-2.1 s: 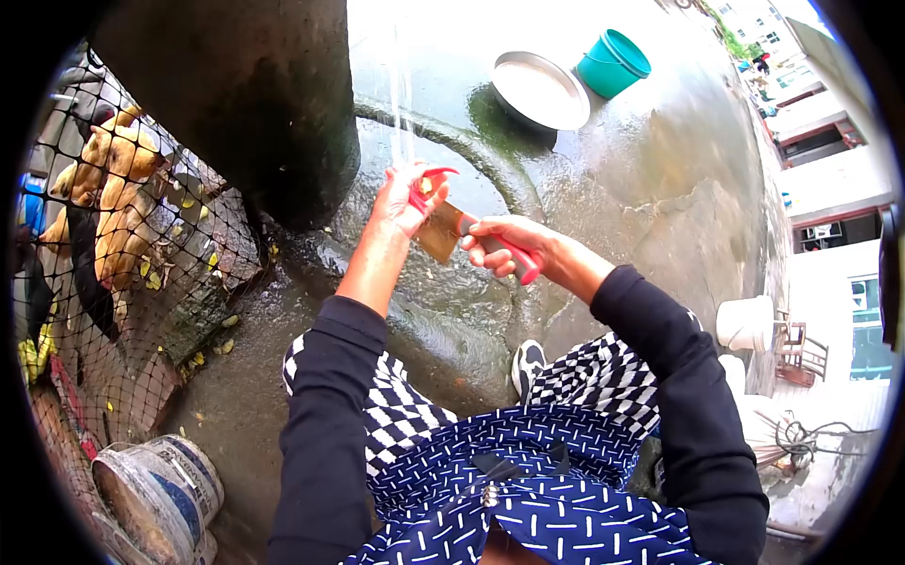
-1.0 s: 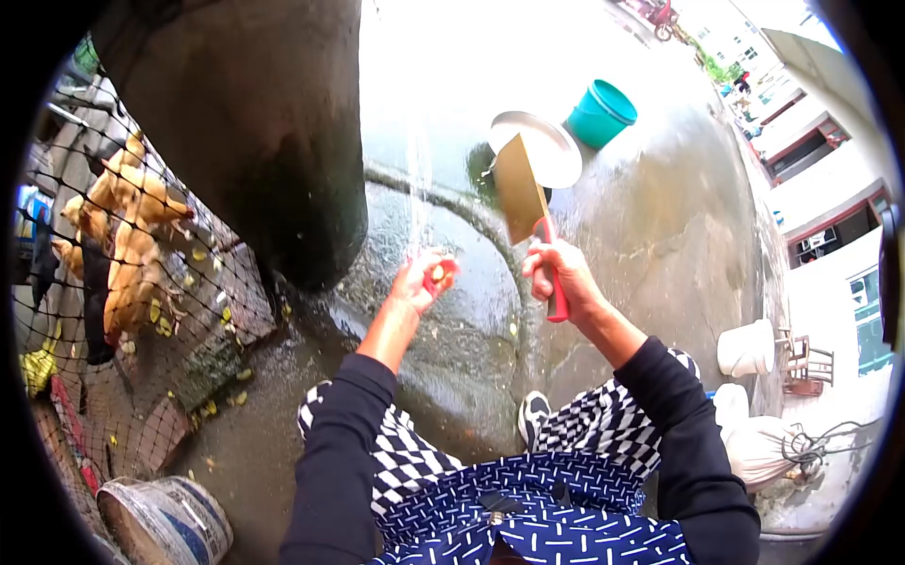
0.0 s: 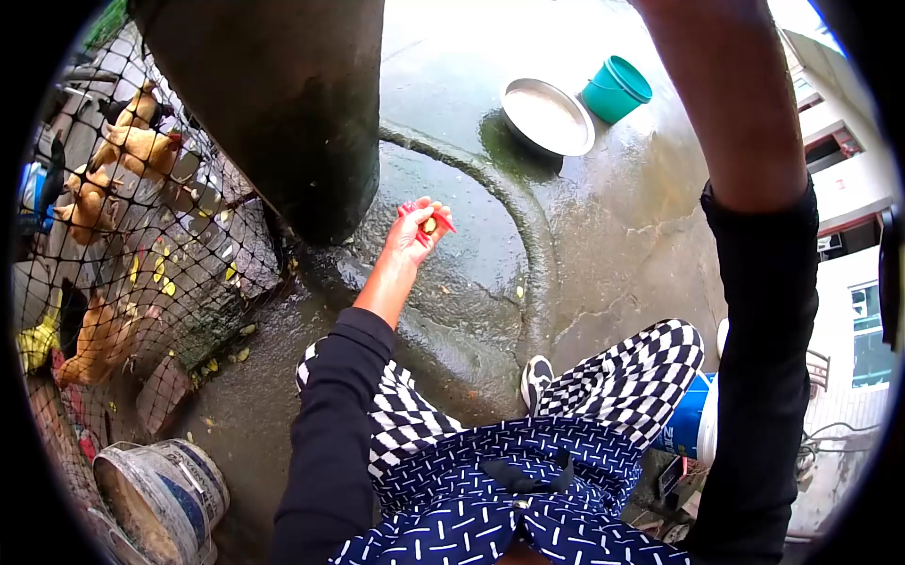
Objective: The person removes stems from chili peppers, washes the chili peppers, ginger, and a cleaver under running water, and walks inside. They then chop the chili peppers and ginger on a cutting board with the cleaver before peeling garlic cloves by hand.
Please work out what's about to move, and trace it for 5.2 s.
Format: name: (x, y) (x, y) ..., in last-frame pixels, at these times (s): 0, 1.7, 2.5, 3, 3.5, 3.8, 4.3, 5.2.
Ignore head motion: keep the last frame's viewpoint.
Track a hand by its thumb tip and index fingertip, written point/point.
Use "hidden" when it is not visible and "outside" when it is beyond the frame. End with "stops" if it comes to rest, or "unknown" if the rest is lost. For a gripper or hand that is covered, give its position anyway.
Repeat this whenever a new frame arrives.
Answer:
cleaver with red handle: hidden (798, 411) (824, 351) (833, 323) (825, 286) (829, 316) (831, 346) hidden
bunch of red chili peppers: (428, 219) hidden hidden (787, 112) (806, 150) (818, 193) hidden hidden
left hand: (429, 207)/(425, 200) (611, 116)/(608, 113) (734, 44)/(728, 40) (782, 123)/(785, 121) (803, 158)/(805, 158) (817, 197)/(817, 199) (834, 274)/(835, 273) unknown

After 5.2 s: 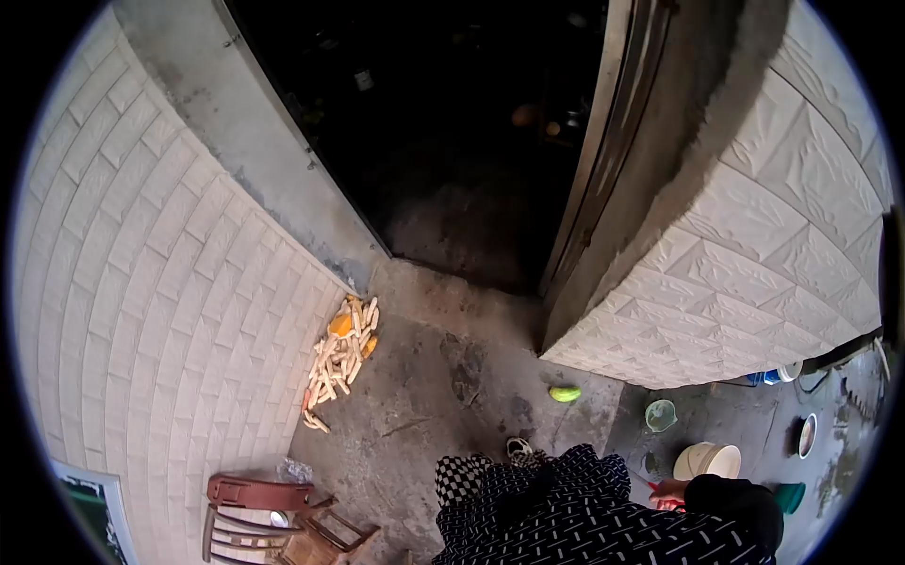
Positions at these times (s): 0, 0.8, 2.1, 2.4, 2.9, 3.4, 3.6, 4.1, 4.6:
cleaver with red handle: hidden hidden (523, 69) (542, 32) (559, 31) (579, 41) (584, 44) (586, 40) (590, 37)
bunch of red chili peppers: hidden (326, 222) (455, 34) (472, 27) (561, 24) (590, 39) stops

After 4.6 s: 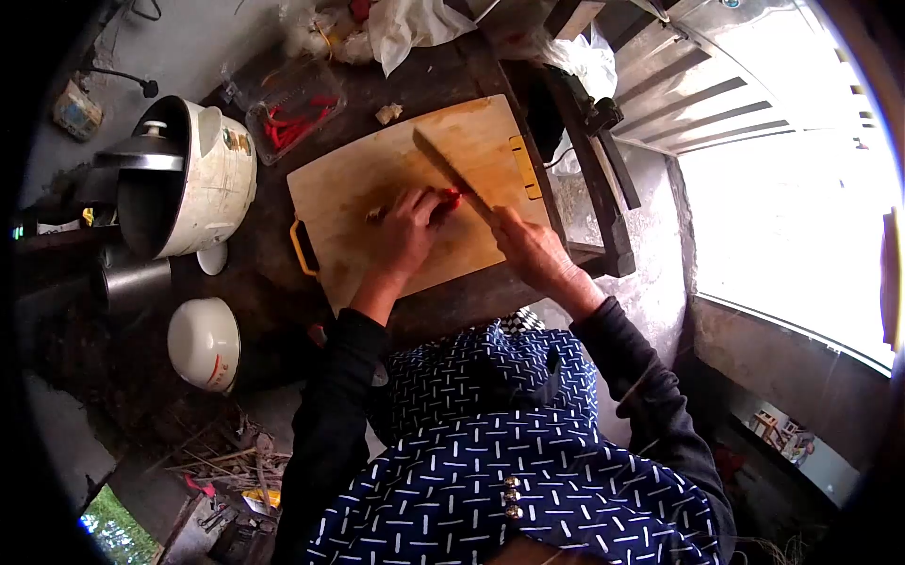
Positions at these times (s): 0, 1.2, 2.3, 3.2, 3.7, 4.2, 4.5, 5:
cleaver with red handle: (457, 178) (445, 185) (438, 183) (425, 181) (423, 181) (430, 186) (428, 170) (424, 172)
bunch of red chili peppers: (447, 202) (459, 192) stops
right hand: (502, 236)/(504, 219) (500, 233)/(489, 201) (493, 230)/(487, 209) (481, 230)/(471, 203) (481, 228)/(470, 206) (485, 238)/(473, 211) (478, 225)/(473, 201) (475, 222)/(472, 204)

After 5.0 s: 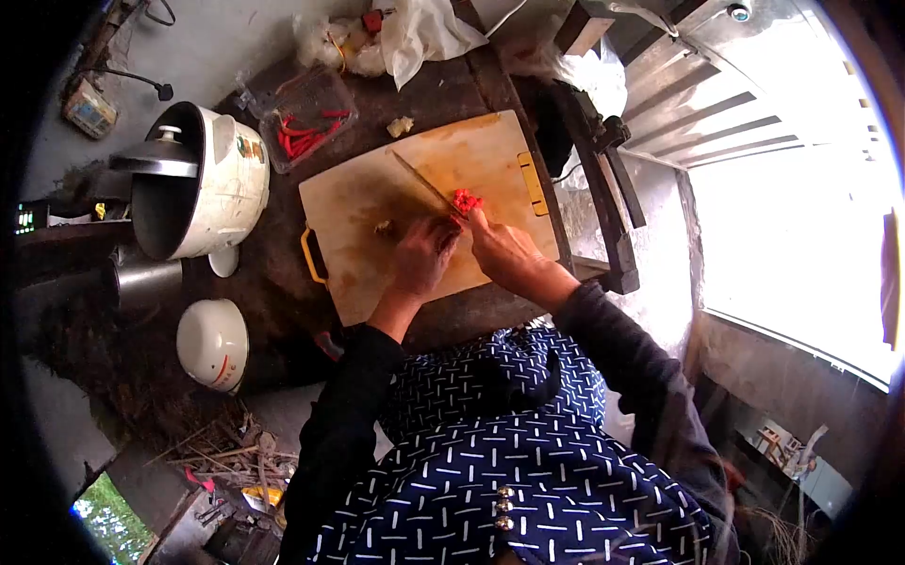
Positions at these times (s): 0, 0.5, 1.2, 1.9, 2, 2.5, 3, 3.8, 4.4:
cleaver with red handle: (433, 188) (431, 196) (432, 214) (431, 195) (441, 191) (441, 202) (439, 196) (420, 216) (421, 204)
right hand: (481, 239)/(479, 221) (482, 248)/(478, 226) (478, 263)/(474, 243) (472, 247)/(473, 228) (483, 248)/(483, 227) (481, 253)/(480, 236) (487, 243)/(484, 216) (474, 253)/(471, 236) (472, 249)/(469, 231)

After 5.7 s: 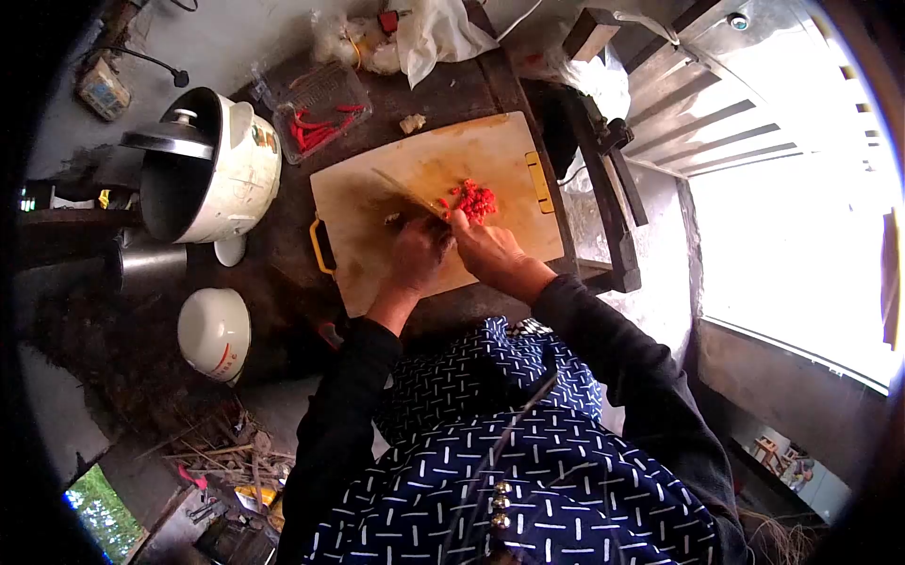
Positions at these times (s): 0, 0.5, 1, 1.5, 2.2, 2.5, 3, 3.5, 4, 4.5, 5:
cleaver with red handle: (417, 196) (419, 197) (414, 197) (413, 204) (408, 205) (421, 212) stops
left hand: (452, 234)/(453, 223) (448, 234)/(450, 225) (444, 241)/(446, 227) (442, 242)/(448, 229) (443, 246)/(449, 237) (446, 245)/(449, 236) (440, 243)/(441, 233) (446, 242)/(447, 231) (440, 237)/(438, 227) (431, 247)/(439, 230) (427, 246)/(431, 233)
right hand: (466, 239)/(463, 220) (469, 241)/(466, 222) (465, 237)/(461, 217) (468, 241)/(464, 224) (457, 244)/(455, 228) (470, 252)/(468, 235) (466, 252)/(462, 232) (475, 248)/(473, 231) (474, 248)/(474, 232) (469, 259)/(469, 242) (463, 254)/(462, 238)

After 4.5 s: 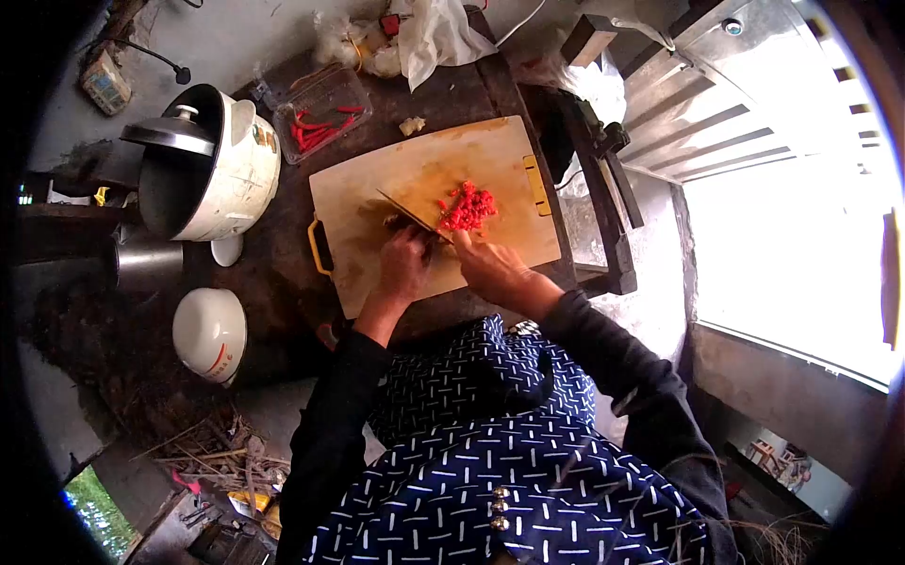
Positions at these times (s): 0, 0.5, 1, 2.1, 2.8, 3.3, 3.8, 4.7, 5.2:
cleaver with red handle: (420, 220) (420, 214) (437, 229) (430, 216) (410, 226) (393, 215) (400, 221) (387, 213) (392, 214)
bunch of red chili peppers: (468, 209) (468, 207) (472, 207) (488, 199) stops
small piece of ginger: (392, 222) (392, 222) (393, 220) (422, 231) (421, 224) stops
left hand: (430, 247)/(438, 231) (426, 247)/(430, 234) (387, 233)/(388, 218) (418, 242)/(422, 231) (415, 243)/(415, 232) stops
right hand: (468, 260)/(467, 243) (462, 255)/(461, 239) (469, 269)/(474, 244) (477, 260)/(477, 245) (468, 265)/(462, 247) (449, 251)/(443, 236) (459, 256)/(452, 242) (442, 245)/(438, 231) (446, 248)/(441, 232)

